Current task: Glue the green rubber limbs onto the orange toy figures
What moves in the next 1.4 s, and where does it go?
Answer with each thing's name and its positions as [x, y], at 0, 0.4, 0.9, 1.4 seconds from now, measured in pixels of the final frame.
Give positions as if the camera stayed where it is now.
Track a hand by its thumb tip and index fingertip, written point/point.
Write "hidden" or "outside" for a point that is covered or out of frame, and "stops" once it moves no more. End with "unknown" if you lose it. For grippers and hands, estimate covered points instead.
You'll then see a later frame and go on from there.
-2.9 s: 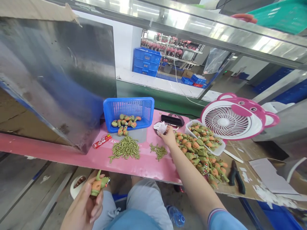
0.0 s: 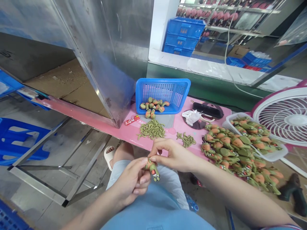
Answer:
orange and green toy figure: [152, 168] [145, 161] [147, 155] [169, 153]
green rubber limb: [149, 160] [145, 152] [146, 150] hidden
left hand: [152, 159]/[150, 169] [142, 155]/[149, 158] [144, 158]/[148, 144] [155, 156]/[145, 135]
right hand: [149, 157]/[152, 163] [160, 144]/[158, 137] [150, 163]/[154, 162] [169, 158]/[176, 154]

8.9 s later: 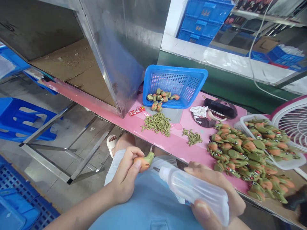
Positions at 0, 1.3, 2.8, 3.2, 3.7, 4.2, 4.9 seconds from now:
orange and green toy figure: [144, 162] [134, 146] [140, 161] [147, 164] [149, 164] [150, 165] [156, 174]
green rubber limb: hidden hidden [153, 177] [157, 176] [156, 173] [158, 174] [164, 184]
left hand: [138, 158]/[142, 157] [130, 140]/[130, 141] [135, 161]/[144, 158] [143, 171]/[152, 160] [146, 175]/[156, 163] [147, 178]/[157, 166] [152, 183]/[161, 172]

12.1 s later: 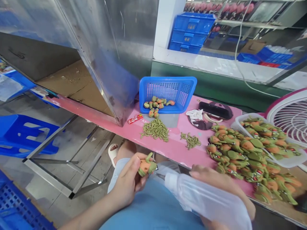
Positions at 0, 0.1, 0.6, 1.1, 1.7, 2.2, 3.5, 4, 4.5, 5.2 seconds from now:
translucent glue bottle: hidden hidden hidden hidden hidden [184, 186] [183, 160] [196, 113] stops
orange and green toy figure: [147, 167] [147, 167] [146, 168] [146, 168] [146, 168] [146, 167] [140, 155] [136, 150] [132, 153] [150, 157]
green rubber limb: [149, 157] [149, 157] [149, 158] [149, 158] [149, 158] [149, 157] [142, 147] [137, 142] [133, 145] [150, 149]
left hand: [143, 155]/[150, 162] [143, 156]/[150, 162] [141, 158]/[150, 164] [141, 158]/[149, 164] [143, 158]/[150, 163] [143, 157]/[151, 162] [139, 148]/[141, 151] [138, 146]/[138, 150] [132, 147]/[134, 150] [148, 151]/[151, 154]
right hand: [219, 221]/[197, 173] outside/[193, 179] [195, 216]/[183, 178] [194, 209]/[183, 178] [192, 206]/[183, 178] [194, 204]/[185, 179] [183, 166]/[176, 157] [189, 112]/[190, 111] [187, 129]/[187, 128] [175, 135]/[173, 137]

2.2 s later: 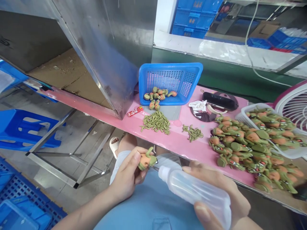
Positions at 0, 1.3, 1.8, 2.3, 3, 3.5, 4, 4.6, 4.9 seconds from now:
translucent glue bottle: hidden [187, 154] [199, 104] stops
orange and green toy figure: [146, 161] [140, 149] [136, 144] [132, 146] [151, 150] [152, 156] stops
green rubber limb: [150, 151] [142, 141] [136, 135] [133, 138] [151, 143] hidden hidden hidden hidden
green rubber limb: hidden hidden hidden hidden [173, 128] [158, 149] [158, 148] [156, 149] hidden
left hand: [143, 151]/[151, 155] [139, 141]/[141, 144] [137, 140]/[137, 143] [131, 140]/[133, 143] [149, 145]/[151, 147] [167, 162]/[157, 152] [168, 162]/[158, 153] [165, 158]/[155, 151] [165, 160]/[156, 153]
right hand: [200, 202]/[190, 175] [186, 159]/[178, 150] [191, 103]/[192, 102] [189, 121]/[189, 120] [176, 128]/[175, 129] [163, 147]/[163, 150] [162, 147]/[161, 148] [158, 149]/[158, 149] [155, 151]/[156, 152]

